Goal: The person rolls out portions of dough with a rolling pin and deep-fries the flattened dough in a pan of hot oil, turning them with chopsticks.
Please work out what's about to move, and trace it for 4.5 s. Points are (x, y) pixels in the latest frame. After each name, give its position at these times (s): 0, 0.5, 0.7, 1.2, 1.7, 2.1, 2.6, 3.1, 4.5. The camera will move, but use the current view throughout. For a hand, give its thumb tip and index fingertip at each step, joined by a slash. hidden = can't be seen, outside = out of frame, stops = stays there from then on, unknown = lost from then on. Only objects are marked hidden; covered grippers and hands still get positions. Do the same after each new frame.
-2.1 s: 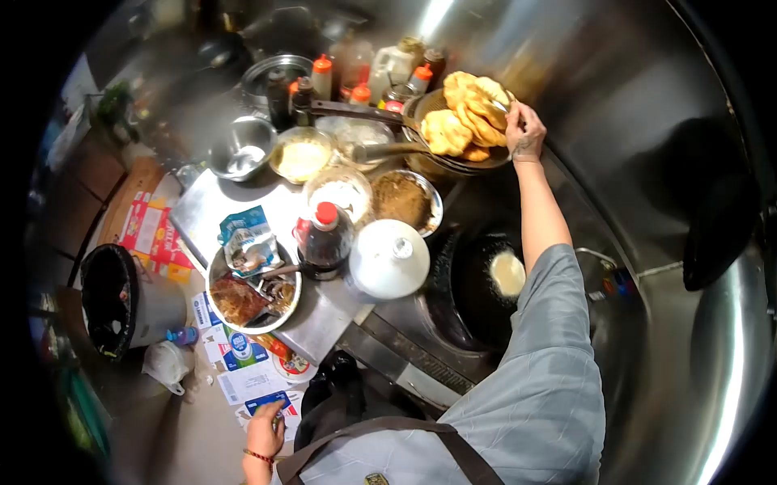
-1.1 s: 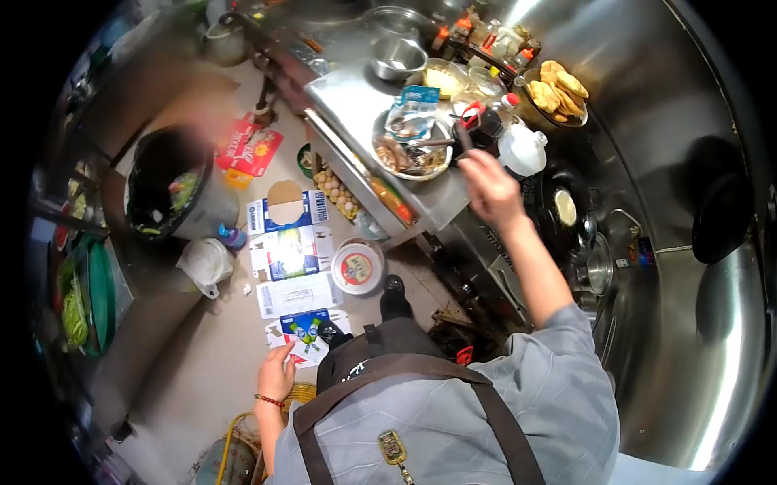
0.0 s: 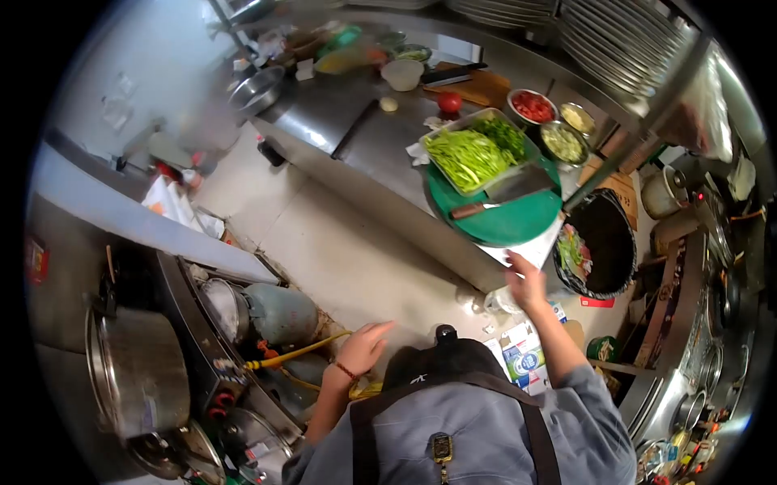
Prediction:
dark wooden rolling pin: (354, 129) (354, 129) (358, 129) (365, 138) (347, 135) (333, 124) (337, 101) (330, 104) (341, 92)
round piece of dough: (388, 104) (388, 104) (388, 104) (395, 106) (336, 113) (346, 118) (344, 115) (349, 117) (339, 116)
left hand: (384, 343)/(390, 325) (278, 228)/(282, 214) (284, 148)/(291, 137) (397, 112)/(401, 102) (339, 117)/(352, 102) (351, 118)/(366, 109) (352, 103)/(362, 91) (348, 111)/(358, 108) (354, 96)/(361, 89)
right hand: (516, 277)/(511, 257) (329, 154)/(340, 139) (343, 147)/(351, 144) (356, 174)/(357, 169) (323, 171)/(324, 168) (318, 162)/(335, 147) (350, 117)/(366, 113) (336, 134)/(345, 126) (360, 107)/(377, 102)

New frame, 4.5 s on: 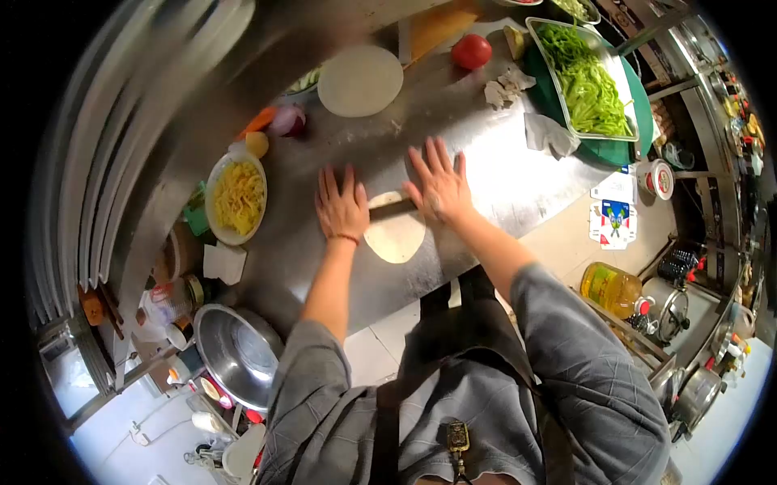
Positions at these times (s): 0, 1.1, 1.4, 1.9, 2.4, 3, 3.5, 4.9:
dark wooden rolling pin: (391, 209) (399, 303) (382, 248) (402, 266) (364, 219) (397, 174) (397, 174) hidden
round piece of dough: (393, 227) (387, 247) (387, 246) (391, 249) (384, 247) (383, 243) (348, 307) (727, 174)
left hand: (359, 187)/(348, 169) (351, 277)/(329, 257) (351, 204)/(330, 180) (372, 253)/(356, 228) (328, 237)/(304, 213) (362, 268)/(342, 249) (334, 311)/(327, 277) (731, 171)/(729, 173)
right hand: (408, 183)/(417, 150) (446, 292)/(443, 271) (410, 205)/(420, 170) (421, 253)/(426, 218) (414, 217)/(412, 199) (408, 224)/(411, 213) (360, 373)/(339, 362) (750, 204)/(751, 199)

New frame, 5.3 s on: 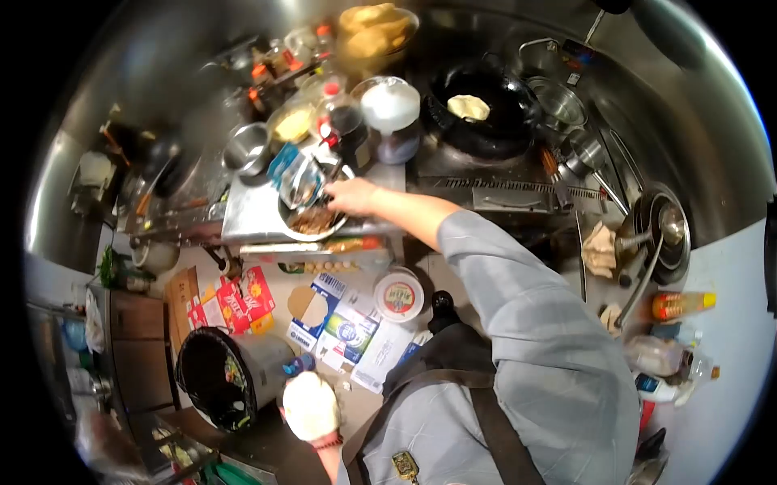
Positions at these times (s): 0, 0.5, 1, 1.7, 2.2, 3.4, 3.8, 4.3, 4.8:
dark chopsticks: (330, 188) (431, 74) (503, 78) (495, 74) (507, 54) (532, 55) (510, 94) (543, 59) (518, 87)
round piece of dough: (310, 405) (335, 348) (382, 272) (384, 252) (446, 154) (512, 83) (497, 113) (487, 108) (487, 108)
puffed round flatbread: (469, 108) (469, 108) (469, 108) (469, 101) (480, 84) stops
left hand: (283, 399)/(293, 374) (308, 346)/(320, 321) (349, 269)/(367, 245) (349, 249)/(364, 226) (425, 132)/(449, 134) (501, 85)/(500, 82) (480, 113)/(483, 113) (455, 93)/(467, 82) (423, 220)/(420, 211)
right hand: (338, 208)/(331, 205) (448, 110)/(438, 101) (506, 102)/(501, 98) (501, 94)/(499, 91) (515, 67)/(509, 67) (524, 81)/(523, 81) (509, 111)/(504, 109) (541, 72)/(538, 72) (523, 91)/(525, 95)

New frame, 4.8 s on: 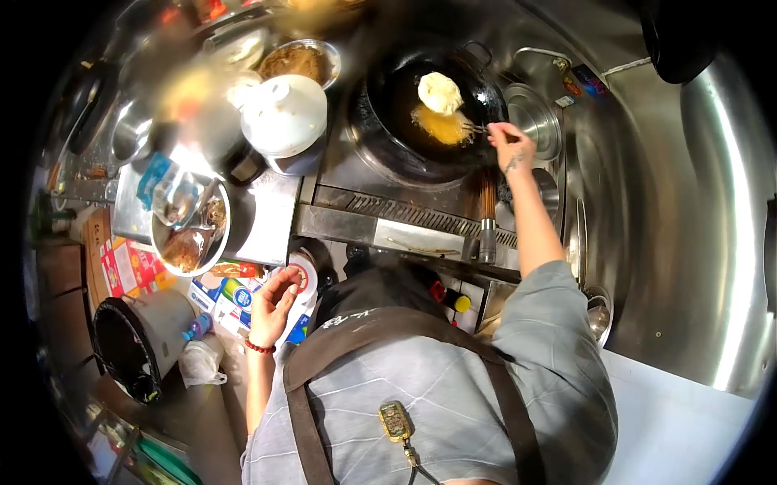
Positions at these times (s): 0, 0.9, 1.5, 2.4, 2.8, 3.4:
dark chopsticks: (486, 130) (539, 142) (463, 98) (518, 117) (515, 116) (466, 135)
puffed round flatbread: (439, 93) (439, 93) (442, 87) (477, 88) (442, 83) (442, 83)
left hand: (295, 289)/(295, 272) (290, 289)/(290, 272) (287, 297)/(284, 281) (292, 301)/(289, 287) (293, 307)/(288, 291) (286, 306)/(282, 289)
right hand: (492, 125)/(493, 128) (553, 141)/(549, 138) (462, 106)/(459, 99) (538, 126)/(533, 126) (529, 116)/(525, 114) (496, 138)/(491, 138)

